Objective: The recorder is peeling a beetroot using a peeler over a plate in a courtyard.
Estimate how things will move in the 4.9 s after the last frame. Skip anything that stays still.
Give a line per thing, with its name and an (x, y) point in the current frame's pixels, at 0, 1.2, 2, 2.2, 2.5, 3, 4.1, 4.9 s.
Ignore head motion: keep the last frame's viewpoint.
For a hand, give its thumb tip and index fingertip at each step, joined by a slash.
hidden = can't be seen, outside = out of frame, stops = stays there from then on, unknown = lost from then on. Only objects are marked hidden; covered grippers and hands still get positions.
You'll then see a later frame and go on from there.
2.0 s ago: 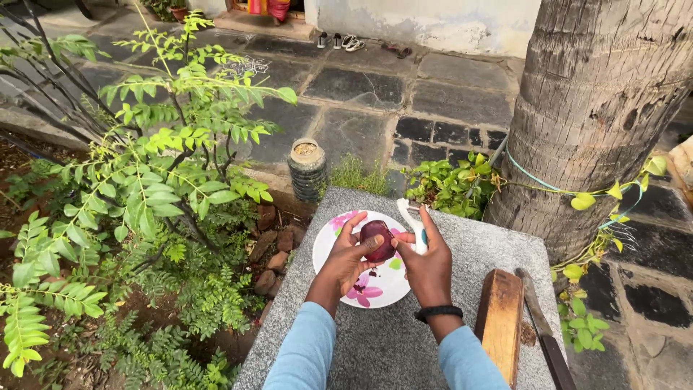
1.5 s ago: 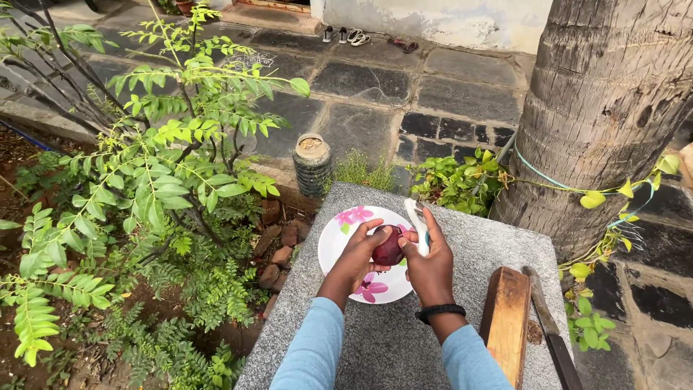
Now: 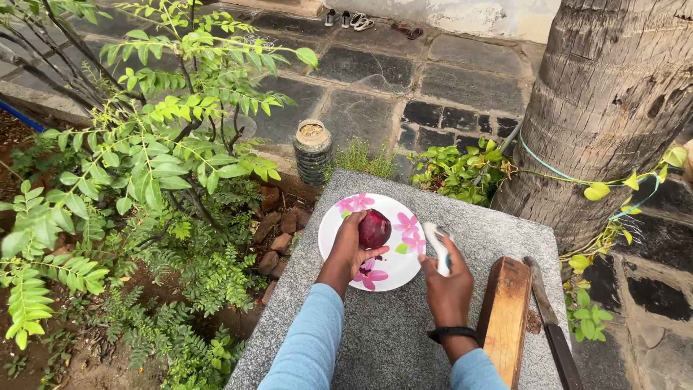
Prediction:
dark red beetroot: (374, 230) (400, 224) (377, 228) (378, 230) (371, 221) (369, 226) (375, 226) (370, 224)
white and teal peeler: (440, 251) (425, 233) (391, 231) (385, 242) (379, 263) (380, 224) (400, 224) (414, 235)
left hand: (362, 211)/(367, 214) (391, 213)/(401, 219) (369, 205)/(382, 211) (368, 209)/(379, 219) (354, 200)/(372, 215) (355, 205)/(369, 211) (363, 205)/(376, 216) (355, 204)/(364, 213)
right hand: (424, 260)/(449, 239) (397, 237)/(431, 220) (390, 237)/(394, 214) (386, 250)/(390, 227) (381, 275)/(386, 249) (385, 231)/(390, 209) (376, 242)/(414, 200) (389, 245)/(429, 213)

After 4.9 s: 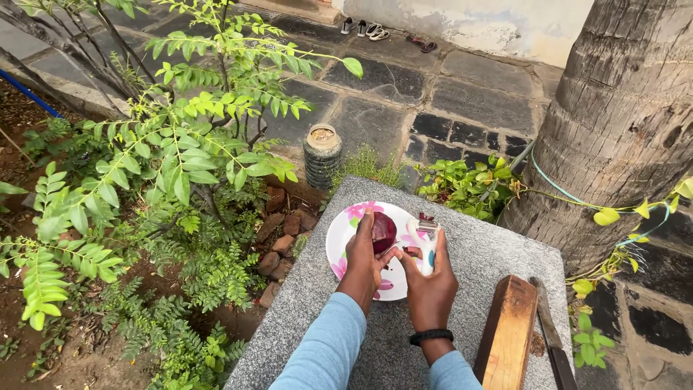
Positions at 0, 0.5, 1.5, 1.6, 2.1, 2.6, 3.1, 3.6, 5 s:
white and teal peeler: (428, 247) (480, 267) (439, 263) (414, 273) (426, 261) (406, 236) (380, 257) (388, 228) (377, 241)
left hand: (369, 211)/(376, 221) (363, 207)/(370, 217) (356, 206)/(372, 217) (357, 206)/(373, 216) (364, 205)/(372, 212) (362, 212)/(379, 218) (349, 213)/(368, 216) (366, 214)/(376, 217) (351, 219)/(363, 221)
right hand: (401, 255)/(444, 227) (460, 278)/(497, 259) (434, 268)/(425, 266) (413, 277)/(405, 276) (417, 267)/(410, 262) (398, 244)/(411, 218) (383, 269)/(392, 244) (389, 236)/(401, 211) (379, 251)/(387, 227)

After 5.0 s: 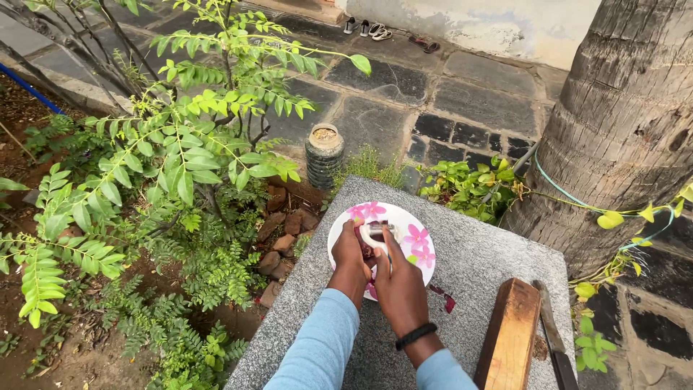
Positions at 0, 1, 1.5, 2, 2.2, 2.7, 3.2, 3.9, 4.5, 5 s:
dark red beetroot: (369, 238) (374, 241) (371, 239) (378, 247) (380, 250) (377, 254) (356, 252) (344, 236) (356, 232) (381, 240)
white and teal peeler: (376, 242) (382, 250) (396, 275) (394, 261) (395, 267) (391, 276) (373, 274) (361, 265) (454, 298) (452, 338)
left hand: (350, 220)/(362, 221) (354, 221)/(367, 224) (349, 220)/(360, 223) (357, 226)/(370, 226) (358, 232)/(372, 230) (358, 237)/(370, 237) (335, 248)/(347, 246) (316, 233)/(330, 229) (326, 226)/(340, 226) (358, 219)/(370, 221)
right hand: (377, 251)/(386, 227) (380, 263)/(389, 231) (391, 286)/(404, 252) (391, 276)/(401, 242) (396, 282)/(404, 248) (393, 294)/(402, 258) (374, 296)/(383, 265) (360, 292)/(378, 257) (448, 309)/(441, 310) (461, 346)/(441, 324)

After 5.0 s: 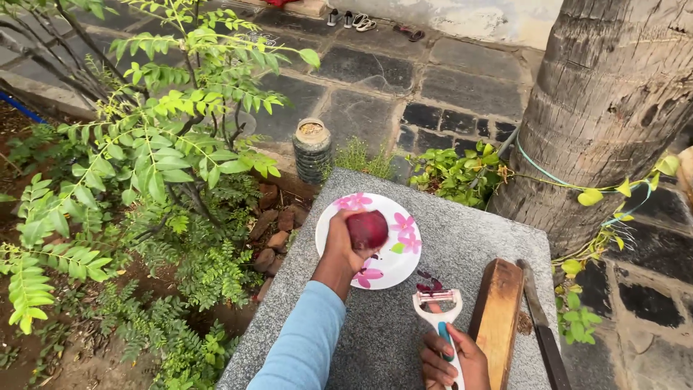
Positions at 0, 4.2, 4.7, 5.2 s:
white and teal peeler: (440, 321) (409, 315) (407, 234) (380, 193)
left hand: (342, 210)/(355, 211) (360, 202)/(366, 211) (359, 203)/(364, 213) (345, 206)/(360, 214)
right hand: (449, 327)/(429, 308) (410, 314)/(404, 308) (400, 237)/(412, 220) (385, 203)/(392, 184)

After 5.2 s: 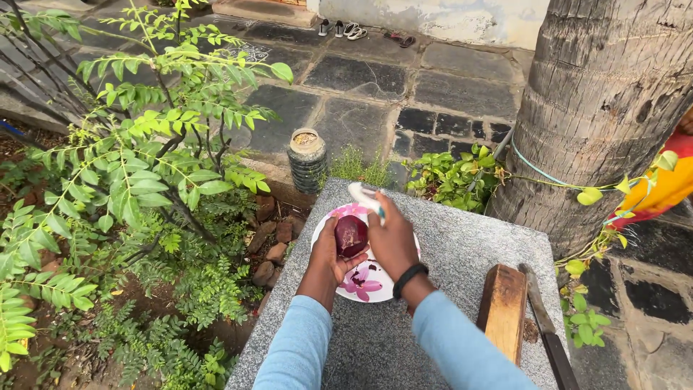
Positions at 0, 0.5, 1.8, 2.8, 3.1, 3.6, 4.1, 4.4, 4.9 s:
dark red beetroot: (351, 235) (348, 241) (347, 247) (350, 252) stops
white and teal peeler: (368, 202) (415, 173) (357, 233) (360, 242) stops
left hand: (335, 216)/(351, 223) (332, 221)/(339, 229) (335, 223)/(345, 232) (341, 228)/(347, 232) stops
right hand: (373, 212)/(380, 192) (415, 182)/(422, 166) (357, 241)/(361, 224) (361, 248)/(364, 232) stops

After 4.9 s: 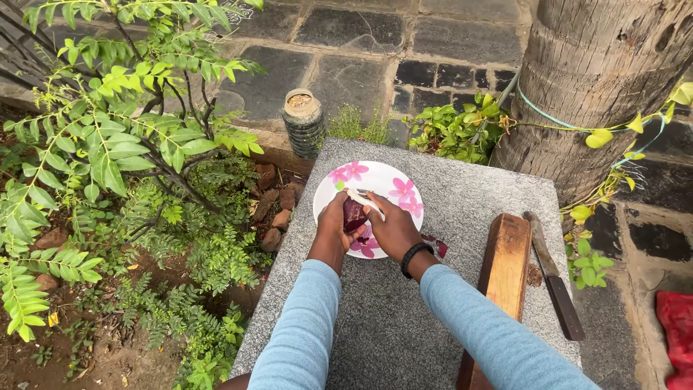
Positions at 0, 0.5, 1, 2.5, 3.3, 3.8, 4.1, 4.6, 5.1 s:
dark red beetroot: (353, 214) (353, 214) (352, 208) (364, 216) (358, 214) (348, 206) (339, 195) (338, 191) (346, 190)
white and teal peeler: (364, 202) (364, 201) (368, 221) (373, 219) (365, 222) (356, 222) (354, 224) (376, 235) (428, 258)
left hand: (344, 190)/(351, 196) (346, 190)/(351, 195) (343, 189)/(348, 195) (351, 194)/(363, 202) (339, 197)/(352, 204) (327, 193)/(344, 204) (314, 185)/(341, 193) (313, 176)/(335, 180) (324, 172)/(345, 178)
right hand: (366, 209)/(368, 193) (367, 211)/(369, 194) (370, 231)/(376, 210) (376, 233)/(385, 213) (369, 236)/(376, 219) (361, 237)/(367, 219) (359, 242)/(360, 219) (375, 248)/(379, 227) (445, 248)/(414, 239)

